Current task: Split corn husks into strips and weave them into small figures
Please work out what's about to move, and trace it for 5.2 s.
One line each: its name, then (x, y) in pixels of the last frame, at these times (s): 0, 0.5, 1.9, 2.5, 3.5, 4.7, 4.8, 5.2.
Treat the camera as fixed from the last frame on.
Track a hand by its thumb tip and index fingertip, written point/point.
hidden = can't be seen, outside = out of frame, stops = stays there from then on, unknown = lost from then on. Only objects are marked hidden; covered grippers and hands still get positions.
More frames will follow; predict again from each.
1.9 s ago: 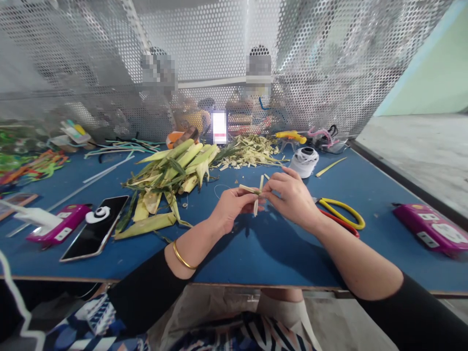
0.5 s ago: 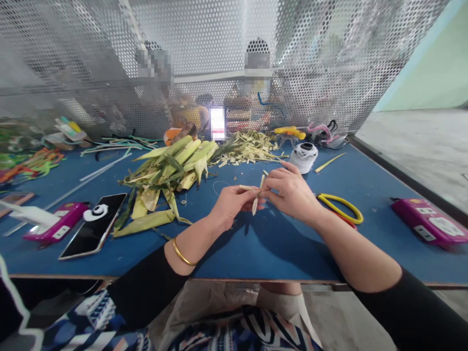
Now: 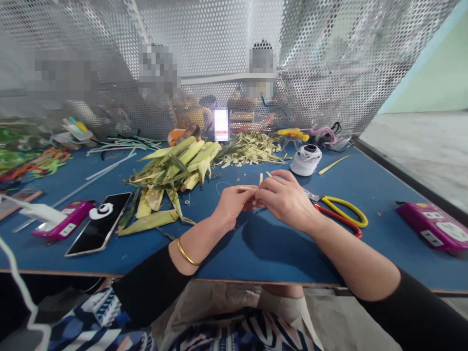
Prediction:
small woven corn husk figure: (257, 188) (259, 191) (204, 279) (213, 282) (240, 192) (225, 181) (222, 180) (216, 177)
thin white thread: (217, 186) (217, 186) (217, 186) (217, 186) hidden (247, 191) (244, 192) (243, 188)
left hand: (263, 187)/(263, 190) (262, 192)/(264, 195) (206, 285)/(206, 284) (217, 288)/(218, 286) (242, 188)/(240, 191) (227, 177)/(224, 179) (222, 174)/(222, 175) (216, 173)/(216, 173)
right hand: (260, 194)/(258, 202) (263, 189)/(265, 192) (145, 243)/(141, 219) (162, 235)/(150, 211) (239, 184)/(243, 189) (253, 187)/(253, 186) (249, 191)/(249, 190) (265, 184)/(262, 188)

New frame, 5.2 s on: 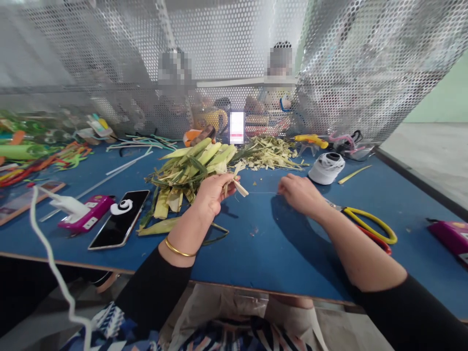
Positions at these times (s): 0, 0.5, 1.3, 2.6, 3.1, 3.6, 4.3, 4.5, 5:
small woven corn husk figure: (235, 179) (241, 186) (254, 199) (252, 188) (263, 202) (253, 189) (258, 194) (251, 189) (261, 201)
thin white thread: (262, 193) (255, 196) (262, 202) (256, 194) hidden hidden (272, 215) (256, 193) hidden
left hand: (236, 176)/(235, 175) (243, 182)/(242, 181) (259, 196)/(257, 200) (250, 189)/(251, 189) (270, 203)/(267, 203) (251, 190)/(253, 189) (261, 192)/(255, 191) (250, 190)/(249, 189) (267, 202)/(261, 200)
right hand: (282, 189)/(278, 193) (261, 196)/(262, 198) (264, 194)/(264, 194) (260, 197)/(260, 204) (263, 194)/(265, 198) (260, 196)/(258, 204) (258, 195)/(261, 200) (259, 196)/(263, 203) (262, 196)/(263, 199)

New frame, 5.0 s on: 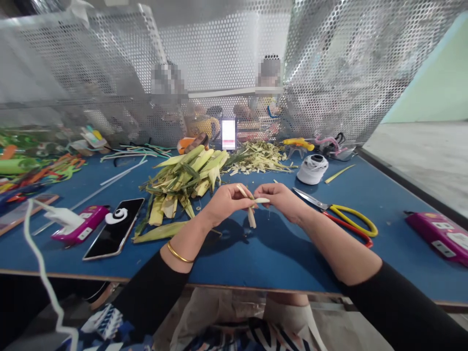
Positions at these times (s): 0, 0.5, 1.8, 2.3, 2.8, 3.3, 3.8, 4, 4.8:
small woven corn husk figure: (252, 203) (246, 199) (253, 224) (255, 226) stops
left hand: (256, 204)/(252, 202) (244, 198)/(246, 198) (243, 215)/(242, 220) (251, 210)/(248, 216) (261, 210)/(254, 218) (260, 217)/(257, 217) (261, 219)/(257, 224) (261, 216)/(258, 220) (258, 214)/(254, 215)
right hand: (253, 198)/(254, 201) (256, 195)/(256, 201) (260, 215)/(255, 219) (258, 218)/(256, 223) (258, 216)/(262, 223) (260, 214)/(261, 220) (255, 209)/(257, 211) (264, 202)/(258, 195) (263, 212)/(262, 217)

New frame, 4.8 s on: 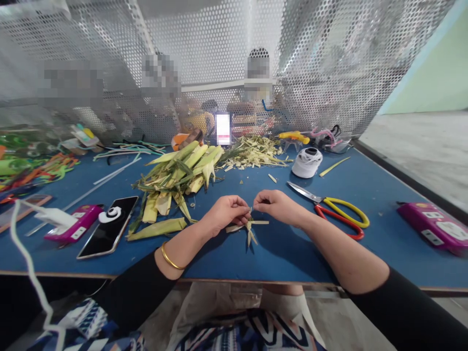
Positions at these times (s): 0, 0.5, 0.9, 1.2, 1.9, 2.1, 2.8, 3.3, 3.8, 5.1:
small woven corn husk figure: (249, 224) (249, 227) (249, 221) (249, 220) (248, 217) (248, 216) stops
left hand: (251, 209)/(247, 210) (257, 211)/(249, 212) (254, 206)/(246, 208) (253, 212)/(246, 209) (241, 207)/(245, 208) (241, 206)/(245, 207) (243, 204)/(246, 209) (243, 205)/(246, 209) (245, 204)/(242, 207) (250, 198)/(241, 201)
right hand: (256, 207)/(255, 212) (251, 211)/(251, 213) (253, 208)/(257, 211) (251, 207)/(252, 208) (251, 209)/(246, 204) (251, 208)/(245, 206) (255, 205)/(252, 207) (251, 207)/(245, 201) (260, 210)/(260, 213) (249, 201)/(252, 205)

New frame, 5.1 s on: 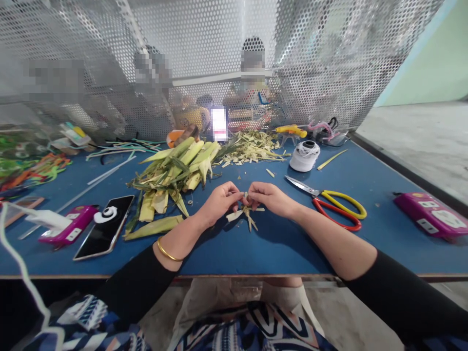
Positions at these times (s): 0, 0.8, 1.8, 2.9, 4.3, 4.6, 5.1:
left hand: (248, 193)/(239, 197) (252, 199)/(245, 207) (251, 204)/(248, 206) (249, 200)/(243, 203) (242, 198)/(241, 201) (239, 200)/(241, 203) (241, 195)/(240, 198)
right hand: (247, 197)/(250, 201) (246, 197)/(250, 202) (247, 192)/(244, 194) (248, 198)/(251, 200) (249, 203)/(247, 206) (248, 203)/(246, 205) (244, 199)/(243, 200)

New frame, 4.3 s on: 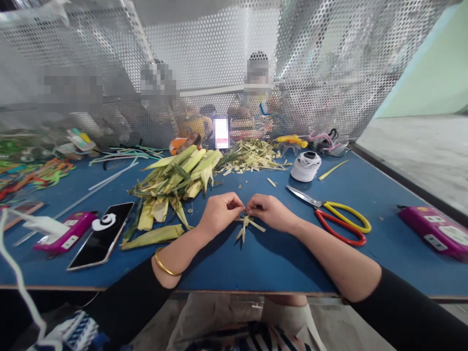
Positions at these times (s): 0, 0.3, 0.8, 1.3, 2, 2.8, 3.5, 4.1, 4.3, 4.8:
small woven corn husk figure: (246, 220) (245, 221) (244, 215) (242, 214) (242, 212) (239, 210) (237, 213) (235, 213) (237, 213) (250, 204)
left hand: (244, 208)/(242, 211) (240, 210)/(242, 213) (243, 205)/(241, 208) (243, 204)/(241, 207) (242, 204)/(238, 207) (236, 202)/(234, 205) (235, 203)/(234, 206) (242, 203)/(240, 207) (243, 199)/(243, 201) (259, 197)/(253, 205)
right hand: (250, 213)/(249, 216) (249, 213)/(248, 215) (246, 209)/(245, 210) (245, 208)/(244, 209) (253, 205)/(252, 209) (258, 205)/(255, 209) (251, 216)/(247, 218) (244, 212)/(240, 211) (245, 212)/(245, 215) (260, 194)/(257, 196)

